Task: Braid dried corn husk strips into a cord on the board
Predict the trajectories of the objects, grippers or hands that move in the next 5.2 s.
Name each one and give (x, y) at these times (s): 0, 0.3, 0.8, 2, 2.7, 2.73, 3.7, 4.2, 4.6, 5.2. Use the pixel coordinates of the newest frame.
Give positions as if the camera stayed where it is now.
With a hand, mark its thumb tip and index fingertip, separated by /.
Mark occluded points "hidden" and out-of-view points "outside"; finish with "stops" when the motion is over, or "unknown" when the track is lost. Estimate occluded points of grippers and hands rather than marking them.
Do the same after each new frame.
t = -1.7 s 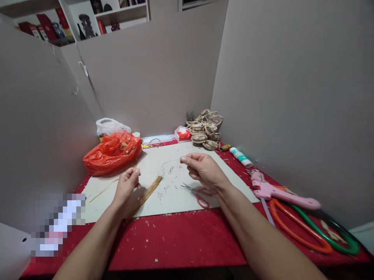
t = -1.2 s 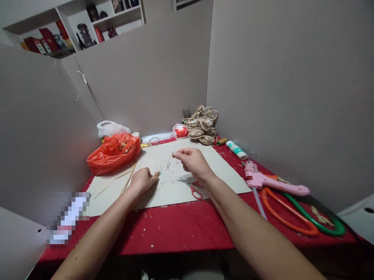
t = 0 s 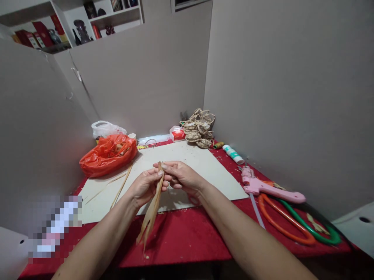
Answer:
bunch of dried corn husk strips: (153, 207) (154, 208) (154, 204) (149, 212) (152, 213) (152, 213) (144, 211) (144, 214) (144, 211) (144, 219)
left hand: (164, 173)/(166, 174) (163, 177)/(166, 178) (158, 171)/(163, 175) (163, 180)/(161, 183) (164, 178)/(162, 182) (165, 179)/(163, 183) (157, 174)/(153, 179) (164, 184)/(165, 188) (161, 180)/(164, 184) (160, 181)/(160, 186)
right hand: (162, 165)/(154, 168) (161, 167)/(153, 172) (158, 169)/(159, 178) (160, 172)/(155, 167) (163, 171)/(157, 167) (164, 170)/(158, 166) (166, 174)/(167, 179) (166, 174)/(167, 179) (167, 174)/(168, 178) (163, 181)/(167, 188)

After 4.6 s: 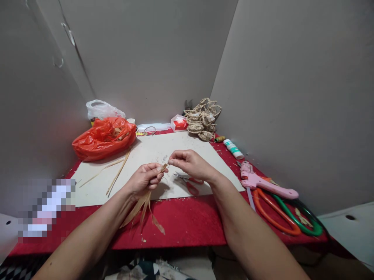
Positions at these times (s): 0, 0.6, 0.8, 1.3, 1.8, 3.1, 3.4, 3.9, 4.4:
bunch of dried corn husk strips: (145, 198) (144, 206) (141, 203) (146, 194) (144, 203) (155, 169) (158, 168) (159, 168) (152, 199)
thin tying thread: (167, 164) (162, 166) (169, 173) (161, 161) (158, 164) hidden hidden hidden hidden
left hand: (164, 168)/(166, 172) (161, 169)/(161, 174) (169, 178)/(171, 184) (158, 163)/(158, 167) (157, 166)/(157, 170) (156, 169)/(159, 173) (157, 174)/(162, 175) stops
right hand: (170, 162)/(170, 166) (166, 169)/(168, 177) (169, 169)/(172, 175) (164, 162)/(163, 168) (161, 169)/(164, 177) (156, 168)/(161, 177) (156, 163)/(162, 176) (157, 166)/(161, 175) (159, 167)/(164, 173)

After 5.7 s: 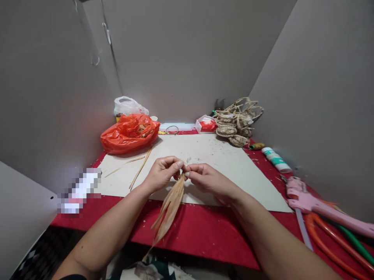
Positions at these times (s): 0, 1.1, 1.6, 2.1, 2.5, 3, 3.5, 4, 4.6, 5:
bunch of dried corn husk strips: (172, 204) (177, 210) (184, 214) (191, 216) (188, 217) (170, 204) (170, 204) (176, 201) (175, 205) (175, 200)
thin tying thread: (183, 168) (186, 171) (189, 173) (188, 172) (190, 177) (190, 170) stops
left hand: (185, 163)/(186, 172) (184, 175)/(185, 175) (189, 173)/(185, 176) (189, 170)/(181, 171) (191, 175)/(181, 173) (190, 176)/(188, 179) (189, 174)/(188, 178) (186, 173)/(187, 177) (187, 174)/(188, 178) (187, 169)/(182, 172)
right hand: (183, 173)/(186, 180) (188, 171)/(188, 177) (193, 171)/(184, 155) (192, 172)/(191, 175) (193, 180)/(194, 183) (192, 172)/(188, 170) (192, 174)/(189, 173) (194, 163)/(194, 162) (192, 166)/(189, 167) (193, 164)/(194, 168)

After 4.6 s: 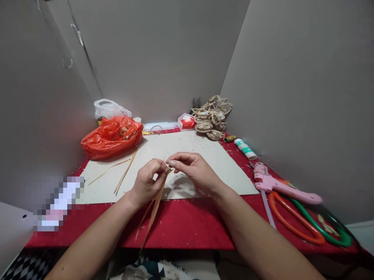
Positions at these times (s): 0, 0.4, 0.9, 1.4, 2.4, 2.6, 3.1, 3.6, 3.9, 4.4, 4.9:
bunch of dried corn husk strips: (155, 204) (155, 199) (155, 201) (164, 205) (152, 197) (164, 207) (158, 199) (161, 194) (158, 195) (144, 199) (145, 201)
thin tying thread: (168, 165) (167, 166) (167, 165) (159, 171) (161, 164) (162, 166) (161, 165) (165, 163) stops
left hand: (166, 172)/(166, 176) (166, 167)/(161, 170) (167, 169)/(164, 172) (161, 167)/(154, 168) (158, 160)/(154, 166) (160, 160)/(157, 165) (157, 158)/(154, 163) (167, 169)/(167, 161) (165, 168)/(164, 160) (165, 164)/(161, 167) (165, 163)/(163, 167)
right hand: (169, 164)/(167, 165) (170, 162)/(171, 165) (170, 164)/(167, 165) (162, 174)/(162, 177) (166, 163)/(172, 165) (168, 161)/(174, 164) (168, 161)/(172, 163) (167, 162)/(167, 164) (171, 157)/(170, 160) (170, 158)/(173, 162) (169, 158)/(175, 165)

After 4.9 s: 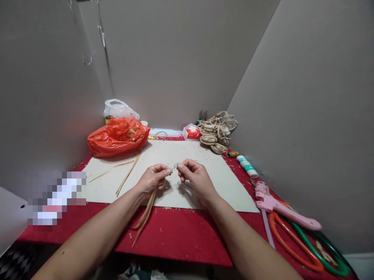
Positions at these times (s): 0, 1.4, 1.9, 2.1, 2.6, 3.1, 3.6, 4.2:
bunch of dried corn husk strips: (148, 205) (157, 172) (161, 152) (162, 154) (164, 160) (161, 159) (165, 155) (168, 156)
thin tying thread: (174, 167) (165, 146) (165, 136) stops
left hand: (173, 169)/(169, 172) (166, 145)/(162, 148) (164, 132)/(165, 135) unknown
right hand: (178, 164)/(181, 172) (166, 143)/(170, 145) (165, 137)/(165, 138) (166, 139)/(165, 139) (167, 142)/(168, 145) (166, 149)/(166, 149) stops

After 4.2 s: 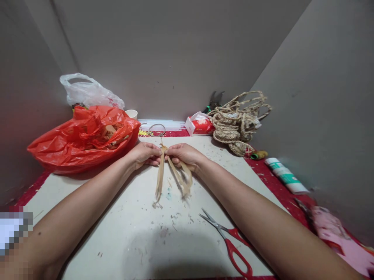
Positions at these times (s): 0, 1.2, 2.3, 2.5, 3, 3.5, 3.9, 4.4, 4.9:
bunch of dried corn husk strips: (167, 168) (163, 170) (171, 171) (165, 169) (169, 170) (167, 167) (171, 165) (175, 169) (171, 168)
right hand: (164, 153)/(167, 156) (166, 149)/(171, 152) (165, 153)/(169, 156) (165, 148)/(166, 156) (165, 154)/(166, 157) (166, 156)/(167, 158) (164, 152)/(170, 156) (163, 156)/(167, 160) (172, 152)/(173, 159)

